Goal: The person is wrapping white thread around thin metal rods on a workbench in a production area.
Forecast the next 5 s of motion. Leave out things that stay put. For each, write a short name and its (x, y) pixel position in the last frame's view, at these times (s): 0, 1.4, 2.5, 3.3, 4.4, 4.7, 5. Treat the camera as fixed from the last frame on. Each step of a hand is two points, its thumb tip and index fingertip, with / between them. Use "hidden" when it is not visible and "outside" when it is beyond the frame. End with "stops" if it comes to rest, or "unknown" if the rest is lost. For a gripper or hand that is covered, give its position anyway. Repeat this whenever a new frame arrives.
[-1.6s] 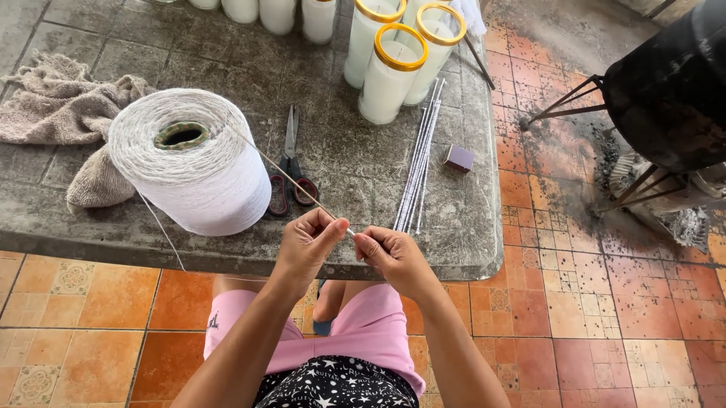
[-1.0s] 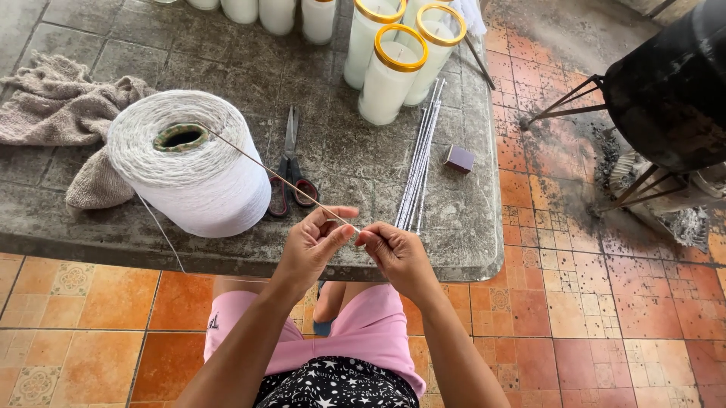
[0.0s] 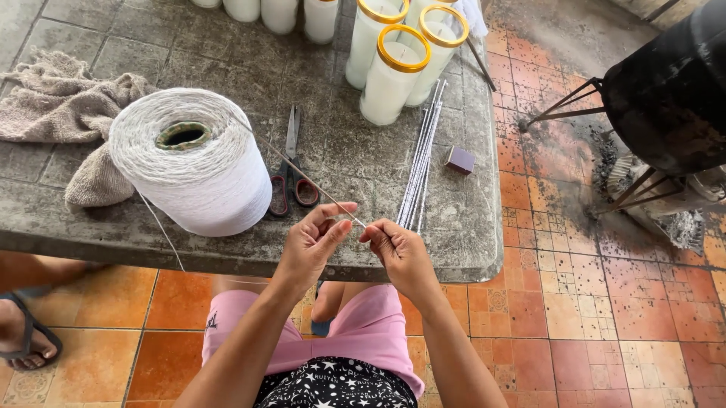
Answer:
thin rod partly wrapped in white thread: (343, 209) (339, 212) (339, 212) (341, 213) (338, 215) (343, 217) (342, 225)
left hand: (351, 221)/(353, 210) (356, 222)/(360, 216) (351, 221)/(355, 217) (354, 225)/(358, 221) (346, 222)/(347, 221) (353, 219)/(350, 222) (360, 229)/(366, 232)
right hand: (368, 227)/(357, 241) (361, 228)/(358, 232) (353, 236)/(362, 229) (369, 220)/(361, 236) (358, 230)/(355, 235) (363, 234)/(355, 242) (368, 242)/(359, 253)

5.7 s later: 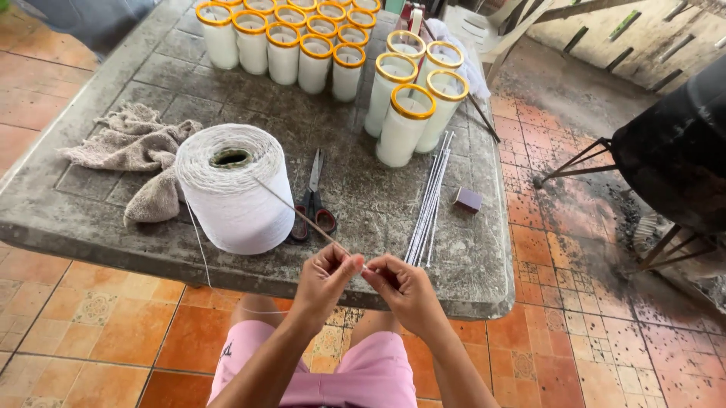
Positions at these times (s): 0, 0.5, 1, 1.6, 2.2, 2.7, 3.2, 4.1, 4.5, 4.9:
thin rod partly wrapped in white thread: (344, 250) (358, 251) (361, 262) (355, 264) (348, 235) (351, 234) (354, 231) (365, 254) stops
left hand: (361, 257)/(354, 265) (368, 259)/(365, 251) (369, 265)/(365, 269) (360, 264)/(360, 271) (354, 237)/(360, 240) (359, 234)/(365, 236) (361, 231)/(368, 234) (369, 261)/(382, 254) (372, 258)/(380, 254) (367, 252)/(370, 251)
right hand: (365, 275)/(360, 277) (375, 269)/(372, 274) (375, 270)/(368, 278) (373, 268)/(365, 286) (453, 329)/(430, 302) (421, 196)/(401, 159) unknown

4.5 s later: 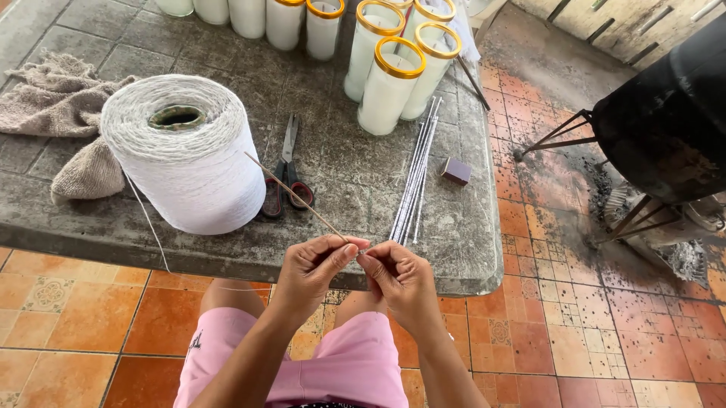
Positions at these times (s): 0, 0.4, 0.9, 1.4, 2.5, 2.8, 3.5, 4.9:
thin rod partly wrapped in white thread: (348, 244) (348, 245) (348, 248) (349, 256) (354, 257) (355, 261) (356, 253) (355, 252)
left hand: (355, 249)/(365, 244) (349, 242)/(353, 240) (351, 246)/(348, 246) (349, 254)/(349, 247) (346, 250)/(353, 248) (347, 252)/(343, 250) (342, 254)/(345, 228) (344, 249)/(348, 250)
right hand: (362, 258)/(363, 269) (350, 262)/(353, 265) (355, 255)/(350, 261) (361, 254)/(353, 276) (364, 264)/(362, 284) (356, 260)/(351, 269) (365, 255)/(358, 269) (360, 251)/(356, 265)

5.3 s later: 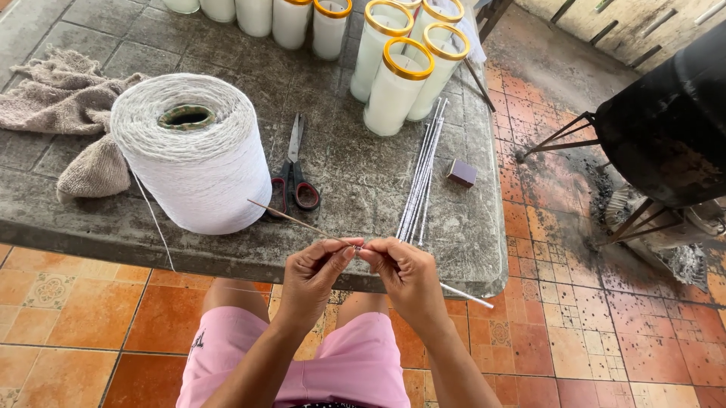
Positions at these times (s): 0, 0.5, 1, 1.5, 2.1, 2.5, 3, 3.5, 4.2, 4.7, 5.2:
thin rod partly wrapped in white thread: (364, 249) (367, 252) (353, 239) (336, 230) (341, 234) (346, 238) (341, 230) (345, 238) stops
left hand: (354, 249)/(357, 249) (353, 249)/(354, 249) (352, 226)/(350, 226) (338, 214)/(342, 215) (338, 211)/(341, 213) (334, 199)/(336, 206) (330, 197)/(326, 205) (335, 190)/(332, 202) (315, 193)/(322, 171) (328, 206)/(340, 197) (335, 212)/(342, 208)
right hand: (361, 249)/(362, 259) (361, 253)/(366, 253) (340, 238)/(348, 241) (336, 224)/(336, 231) (338, 220)/(336, 227) (341, 220)/(339, 229) (332, 222)/(338, 228) (338, 221)/(341, 201) (342, 222)/(342, 207) (343, 223)/(343, 211) (343, 220)/(336, 228)

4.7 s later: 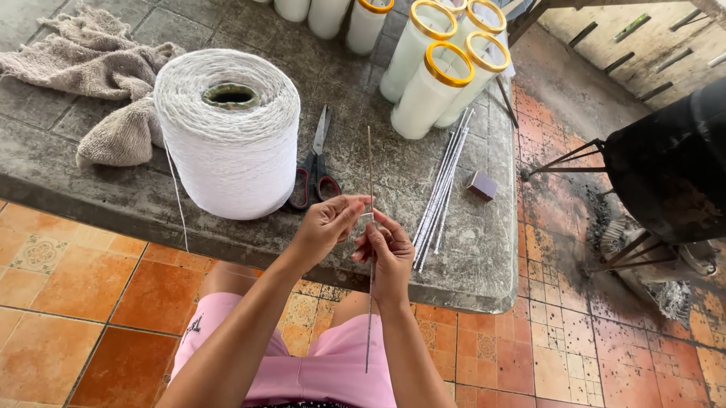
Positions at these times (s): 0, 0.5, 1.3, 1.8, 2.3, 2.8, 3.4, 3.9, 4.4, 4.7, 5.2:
left hand: (362, 207)/(372, 199) (371, 215)/(376, 211) (377, 214)/(381, 217) (361, 204)/(367, 210) (365, 206)/(365, 208) (363, 210)/(367, 213) (361, 208)/(365, 211) (364, 207)/(368, 210) (365, 207)/(366, 206) (366, 209)/(364, 214) (367, 206)/(370, 208)
right hand: (372, 226)/(372, 213) (373, 223)/(364, 230) (369, 222)/(361, 229) (369, 223)/(358, 234) (368, 222)/(356, 233) (370, 222)/(358, 234) (370, 222)/(358, 234) (370, 224)/(357, 237) (373, 224)/(360, 239) (369, 223)/(359, 239) (366, 220)/(361, 232)

